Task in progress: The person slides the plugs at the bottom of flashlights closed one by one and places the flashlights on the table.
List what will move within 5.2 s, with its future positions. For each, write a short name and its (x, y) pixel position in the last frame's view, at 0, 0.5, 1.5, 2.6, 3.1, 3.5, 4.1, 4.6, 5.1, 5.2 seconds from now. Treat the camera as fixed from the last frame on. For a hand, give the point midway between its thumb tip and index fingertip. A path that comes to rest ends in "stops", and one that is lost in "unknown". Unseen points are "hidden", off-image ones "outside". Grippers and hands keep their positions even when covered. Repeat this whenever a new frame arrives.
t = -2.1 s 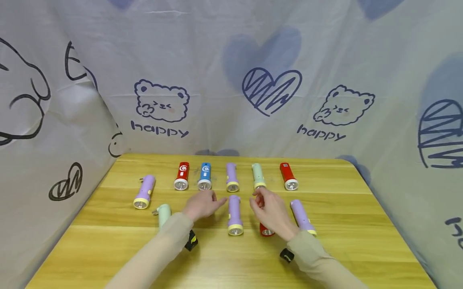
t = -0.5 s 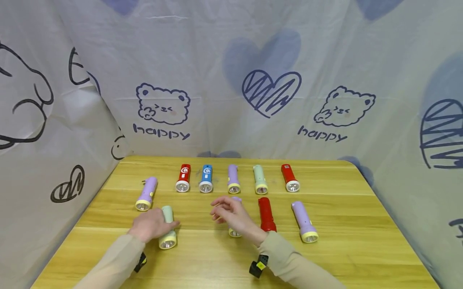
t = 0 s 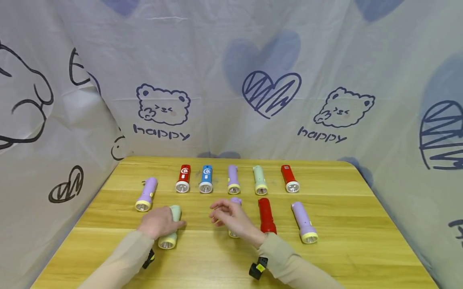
pale green flashlight: (171, 226) (179, 227) (204, 207) (215, 196) stops
left hand: (179, 221) (187, 224) (212, 198) (224, 194) (225, 193) (222, 192) stops
right hand: (212, 207) (213, 207) (229, 194) (226, 186) stops

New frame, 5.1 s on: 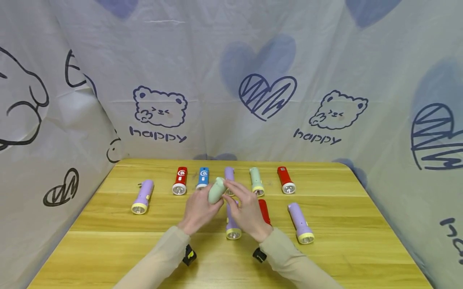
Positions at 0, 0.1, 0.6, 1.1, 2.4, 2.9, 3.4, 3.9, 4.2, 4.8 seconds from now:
left hand: (220, 192) (220, 192) (219, 194) (220, 194) (218, 197) (219, 198) (221, 201) (222, 192) (219, 184) (212, 187)
right hand: (222, 187) (222, 188) (224, 189) (224, 186) (224, 190) (224, 190) (226, 191) (233, 188) (236, 187) (237, 193)

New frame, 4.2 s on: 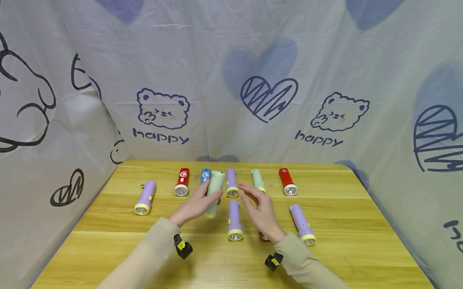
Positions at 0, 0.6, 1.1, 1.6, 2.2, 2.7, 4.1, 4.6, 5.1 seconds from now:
pale green flashlight: (214, 193) (207, 197) (204, 207) (202, 216) (203, 217) stops
left hand: (221, 185) (213, 188) (209, 201) (206, 209) (208, 211) (207, 212) (205, 213) (205, 212) (199, 202)
right hand: (238, 188) (238, 194) (230, 208) (228, 216) (227, 219) (227, 220) (227, 220) (228, 217) (228, 208)

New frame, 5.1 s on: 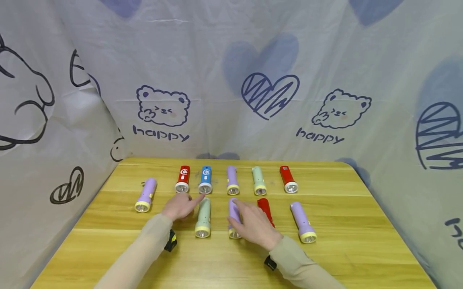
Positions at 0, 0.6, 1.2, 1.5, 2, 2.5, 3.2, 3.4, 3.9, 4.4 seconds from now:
purple flashlight with yellow rim: (147, 195) (147, 195) (147, 195) (146, 195) (147, 199) (148, 204) (160, 195) (169, 188) (193, 186) (212, 188)
left hand: (199, 199) (166, 172) (161, 181) (163, 185) (164, 192) (159, 199) (170, 182) (176, 179) (202, 182) (219, 184)
right hand: (229, 206) (215, 206) (209, 207) (205, 208) (196, 210) (195, 213) (205, 206) (210, 203) (223, 193) (230, 184)

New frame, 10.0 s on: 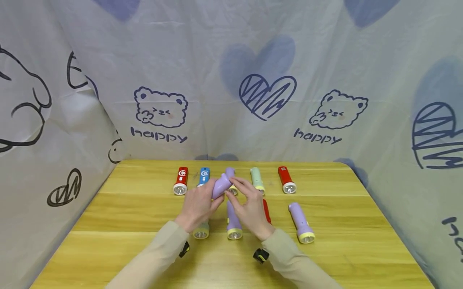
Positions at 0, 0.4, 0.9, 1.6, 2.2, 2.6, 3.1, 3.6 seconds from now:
purple flashlight with yellow rim: (218, 189) (218, 189) (218, 192) (215, 191) (198, 187) (178, 196) (172, 213) (175, 218)
left hand: (220, 186) (220, 186) (220, 190) (221, 185) (202, 178) (184, 188) (177, 206) (180, 210)
right hand: (226, 183) (227, 183) (227, 187) (230, 187) (249, 185) (262, 186) (268, 189) (268, 189)

